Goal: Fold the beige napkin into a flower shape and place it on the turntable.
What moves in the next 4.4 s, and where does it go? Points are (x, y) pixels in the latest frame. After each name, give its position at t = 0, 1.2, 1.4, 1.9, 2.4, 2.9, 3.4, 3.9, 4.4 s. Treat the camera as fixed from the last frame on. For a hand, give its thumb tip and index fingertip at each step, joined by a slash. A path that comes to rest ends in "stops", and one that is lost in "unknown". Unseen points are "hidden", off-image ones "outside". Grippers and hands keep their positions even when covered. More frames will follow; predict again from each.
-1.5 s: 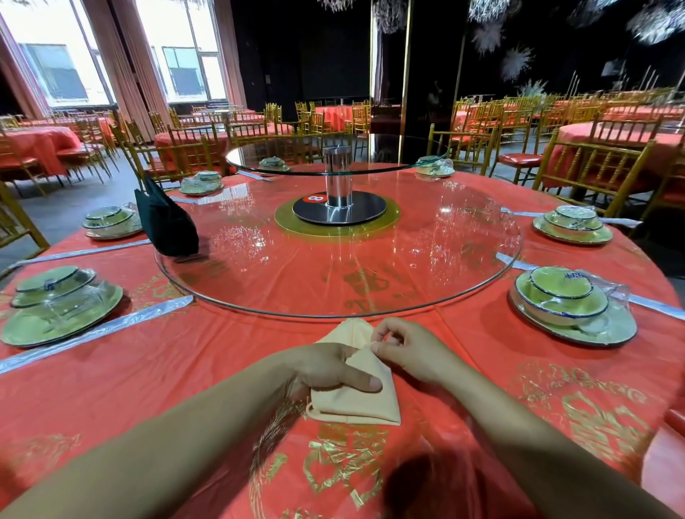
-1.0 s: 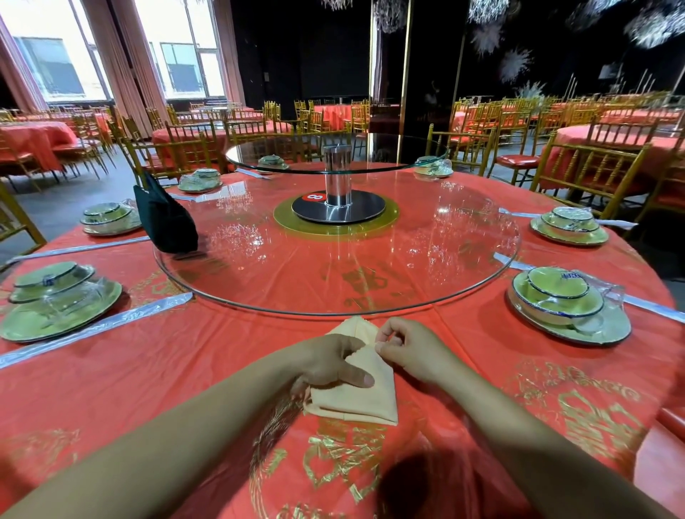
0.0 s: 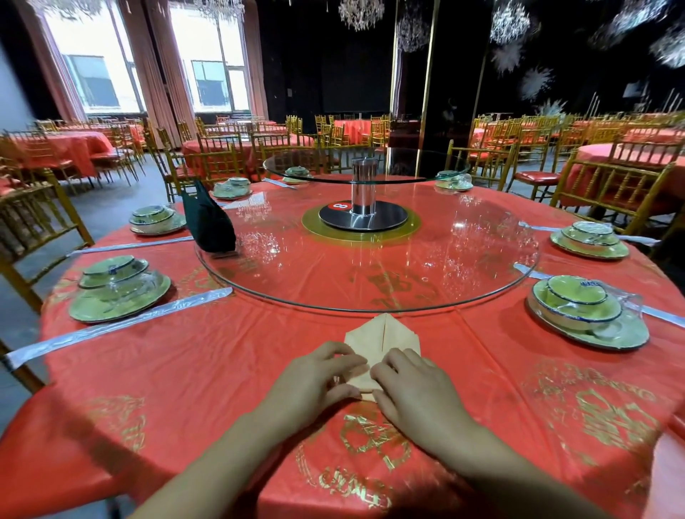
beige cloth napkin: (378, 353) (381, 354) (380, 353) (392, 377) (408, 375) (411, 375) (413, 362) (403, 370) (408, 366)
left hand: (362, 391)/(366, 367) (355, 383)/(352, 378) (358, 379)/(347, 385) (381, 418)/(373, 412) (413, 416)/(390, 358) (411, 410)/(391, 354) (436, 390)/(426, 351) (410, 391)/(380, 340) (423, 398)/(391, 345)
right hand: (373, 413)/(377, 391) (412, 415)/(400, 399) (409, 412)/(398, 397) (433, 405)/(413, 392) (430, 401)/(433, 404) (459, 474)/(451, 438) (440, 359)/(425, 346) (417, 378)/(422, 401) (441, 400)/(431, 336)

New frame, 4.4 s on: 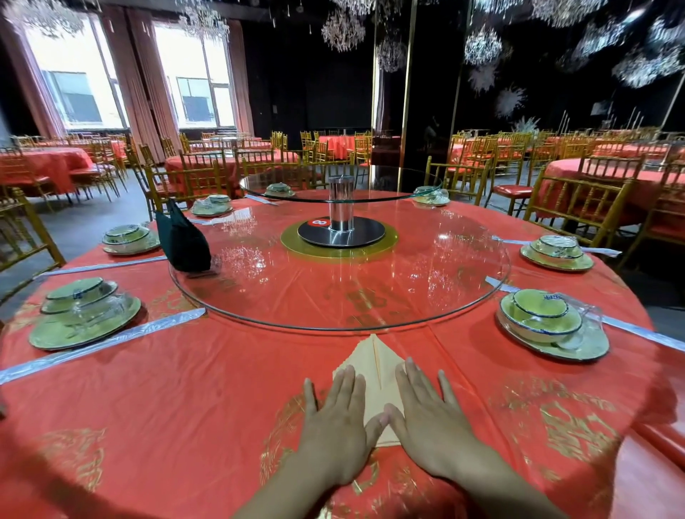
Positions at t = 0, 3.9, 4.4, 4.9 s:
beige cloth napkin: (376, 385) (440, 237) (448, 242) (454, 237)
left hand: (387, 420)/(362, 363) (427, 243)/(434, 248) unknown
right hand: (404, 421)/(401, 354) (447, 252)/(453, 249) (454, 250)/(453, 240) (458, 256)/(453, 249)

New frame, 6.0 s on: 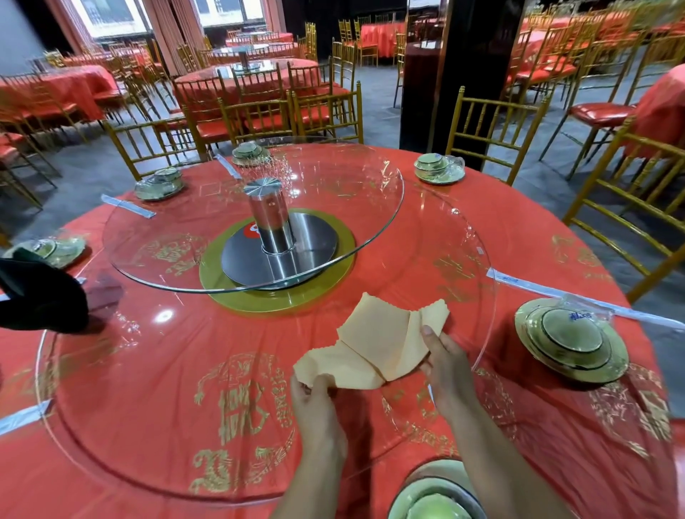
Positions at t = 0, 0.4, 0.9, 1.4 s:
right hand: (421, 326)/(411, 327) (422, 328)/(420, 330) (423, 317)/(399, 326) (445, 317)/(412, 318)

